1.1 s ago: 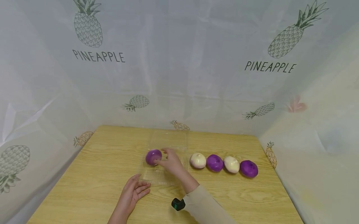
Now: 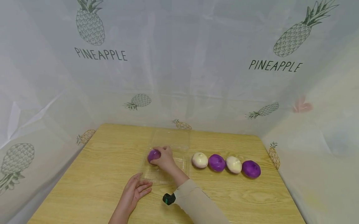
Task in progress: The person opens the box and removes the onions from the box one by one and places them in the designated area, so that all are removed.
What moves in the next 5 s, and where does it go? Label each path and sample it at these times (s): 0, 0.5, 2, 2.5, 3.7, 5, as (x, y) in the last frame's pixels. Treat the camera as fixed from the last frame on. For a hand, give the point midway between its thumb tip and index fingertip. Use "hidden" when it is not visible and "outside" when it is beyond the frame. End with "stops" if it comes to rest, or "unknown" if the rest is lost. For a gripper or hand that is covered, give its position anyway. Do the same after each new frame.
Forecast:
purple and white onion: (155, 157) (157, 158) (169, 165) (176, 164) (202, 162) (231, 165)
right hand: (151, 156) (153, 158) (162, 167) (171, 165) (198, 161) (230, 162)

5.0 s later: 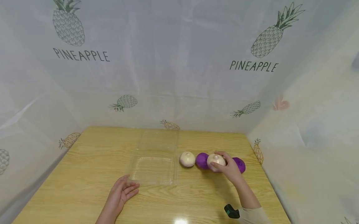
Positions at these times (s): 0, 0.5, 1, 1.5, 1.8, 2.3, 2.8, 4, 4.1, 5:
purple and white onion: (216, 162) (225, 162) (236, 162) (244, 163) (249, 163) (253, 163) (258, 166) (256, 169) stops
right hand: (215, 159) (225, 160) (236, 161) (246, 161) (252, 162) (258, 163) (264, 166) (263, 171) (262, 172) (260, 172)

